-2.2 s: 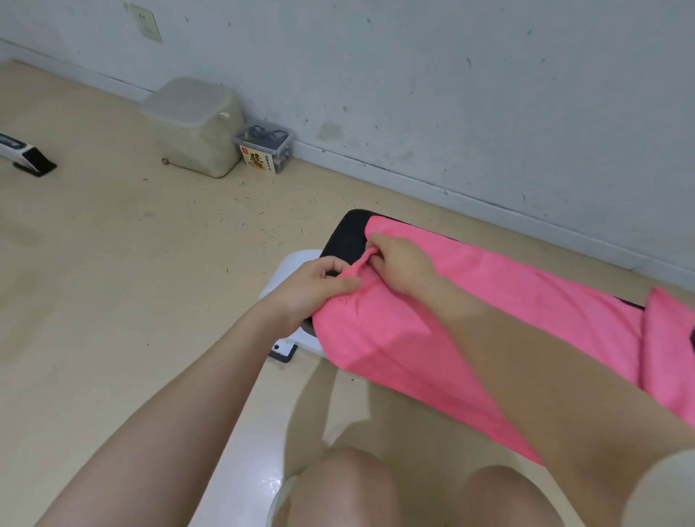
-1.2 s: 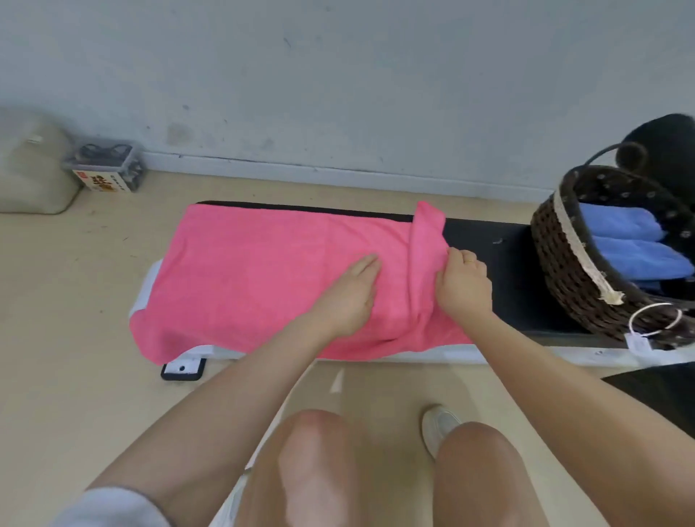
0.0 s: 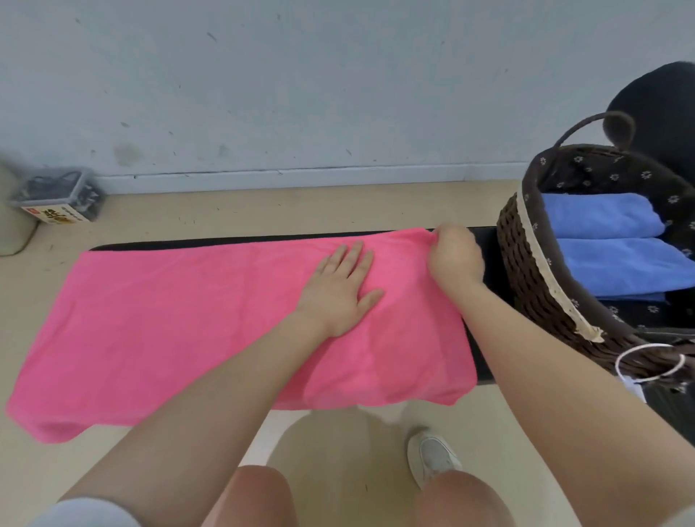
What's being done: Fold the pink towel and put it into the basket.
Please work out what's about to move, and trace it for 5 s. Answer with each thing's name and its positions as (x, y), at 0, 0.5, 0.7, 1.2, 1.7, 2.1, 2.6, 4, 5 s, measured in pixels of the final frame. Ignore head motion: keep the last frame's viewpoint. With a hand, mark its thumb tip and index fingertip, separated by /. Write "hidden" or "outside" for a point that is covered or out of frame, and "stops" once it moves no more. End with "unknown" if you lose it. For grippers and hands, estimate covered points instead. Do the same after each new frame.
pink towel: (250, 321) (258, 321) (256, 325) (263, 333) (226, 352) (172, 350) (170, 335) (164, 343) (249, 418)
left hand: (379, 285)/(369, 244) (377, 275)/(365, 247) (372, 325)/(349, 277) (382, 415)/(397, 380) (322, 407)/(327, 392) (65, 399)/(83, 347) (40, 430)/(38, 433) (149, 363)/(137, 358) (51, 349)/(61, 359)
right hand: (447, 240)/(440, 241) (402, 295)/(417, 259) (452, 318)/(469, 286) (479, 398)/(478, 385) (390, 339)/(381, 319) (176, 335)/(162, 311) (140, 378)/(147, 337) (150, 364)/(134, 351) (388, 400)/(362, 369)

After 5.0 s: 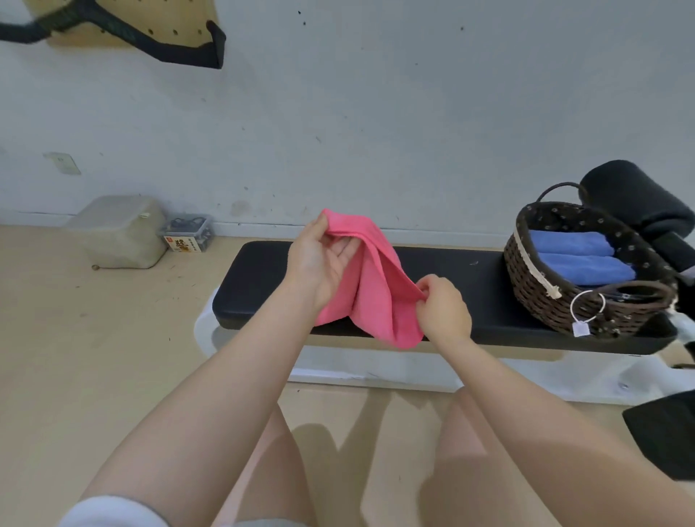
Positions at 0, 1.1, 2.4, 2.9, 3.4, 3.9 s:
pink towel: (369, 280) (397, 177) (394, 296) (392, 287) stops
left hand: (328, 216)/(338, 214) (305, 133)/(307, 134) (329, 315)/(330, 322) (331, 250)/(333, 262) (336, 249)/(323, 253) (373, 277)/(372, 258)
right hand: (431, 299)/(417, 290) (484, 146)/(494, 137) (478, 319)/(468, 320) (460, 259)/(452, 269) (456, 256)/(460, 265) (372, 276)/(375, 261)

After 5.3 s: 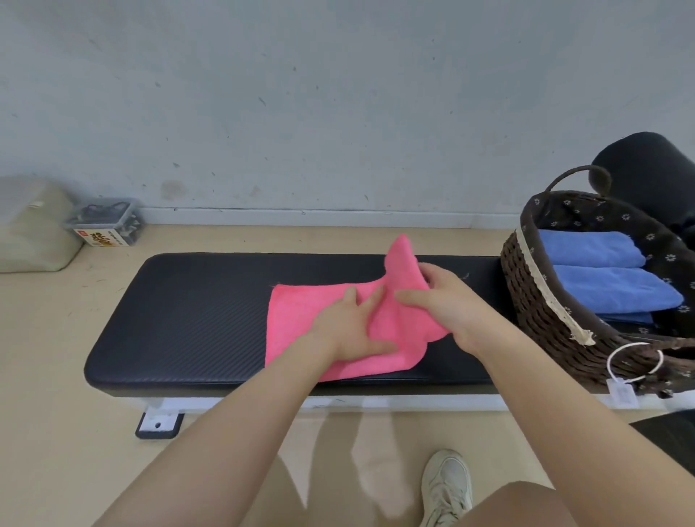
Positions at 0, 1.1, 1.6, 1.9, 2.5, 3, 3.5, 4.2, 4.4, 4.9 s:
pink towel: (364, 321) (313, 334) (340, 326) (324, 324) (322, 341) (363, 356) outside (643, 325) stops
left hand: (398, 345)/(386, 280) (308, 327)/(302, 294) (342, 363)/(331, 295) (358, 368)/(351, 295) (334, 304)/(325, 268) (347, 337)/(350, 308) (600, 258)/(598, 236) (600, 321)/(583, 304) (596, 306)/(575, 299) (600, 322)/(561, 321)
right hand: (393, 293)/(391, 267) (309, 371)/(349, 292) (383, 313)/(384, 311) (342, 311)/(341, 309) (326, 334)/(331, 320) (373, 375)/(394, 352) outside/(663, 234) (655, 324)/(643, 312) (631, 327)/(642, 315) (646, 332)/(621, 341)

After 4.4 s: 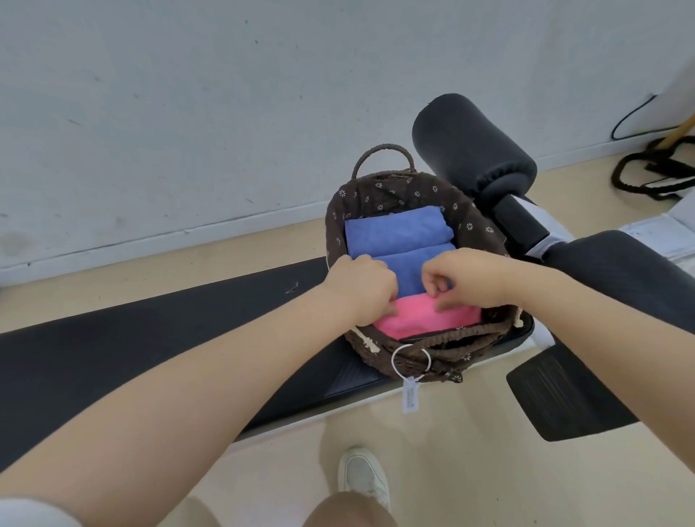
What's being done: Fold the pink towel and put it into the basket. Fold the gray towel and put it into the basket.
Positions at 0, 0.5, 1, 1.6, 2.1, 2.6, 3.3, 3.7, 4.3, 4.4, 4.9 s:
left hand: (402, 296)/(389, 291) (400, 315)/(376, 318) (134, 372)/(158, 363) unknown
right hand: (437, 309)/(438, 297) (450, 311)/(436, 323) (170, 337)/(175, 351) unknown

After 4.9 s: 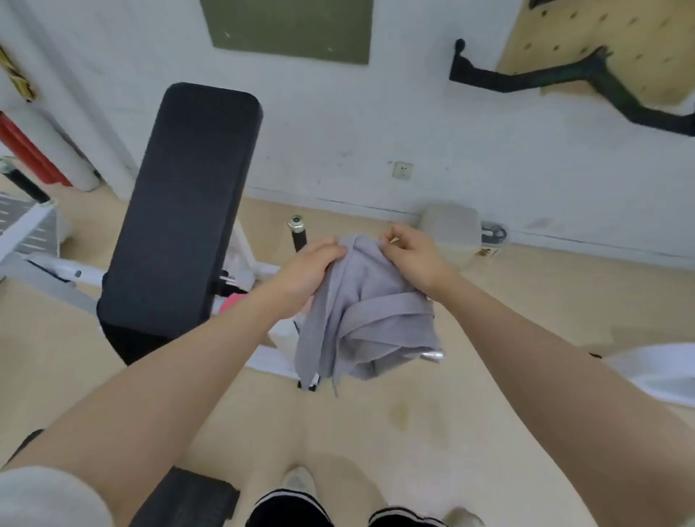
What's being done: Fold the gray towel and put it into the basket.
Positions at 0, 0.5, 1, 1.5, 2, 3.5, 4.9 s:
gray towel: (364, 310) outside outside outside outside outside outside
left hand: (343, 251)/(343, 261) outside outside outside outside outside outside
right hand: (378, 246)/(384, 251) outside outside outside outside outside outside

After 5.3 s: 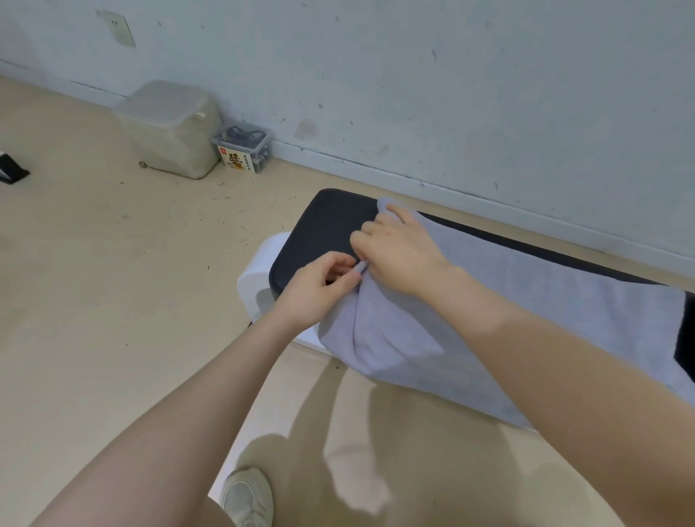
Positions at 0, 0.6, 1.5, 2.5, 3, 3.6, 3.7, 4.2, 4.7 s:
gray towel: (500, 315) (488, 311) (425, 299) (451, 311) (448, 305) (473, 319) (483, 327) (427, 318) (377, 293)
left hand: (360, 269)/(359, 265) (337, 251)/(329, 263) (399, 284)/(399, 253) (566, 348)/(557, 302) (572, 347)/(563, 297) (572, 437)/(554, 412) (566, 438)/(550, 412) (362, 318)/(369, 301) (253, 321)/(245, 286)
right hand: (375, 251)/(367, 252) (390, 220)/(378, 211) (430, 258)/(440, 229) (673, 389)/(677, 353) (651, 341)/(668, 322) (632, 453)/(625, 443) (642, 445)/(647, 458) (486, 307)/(475, 326) (346, 311)/(327, 304)

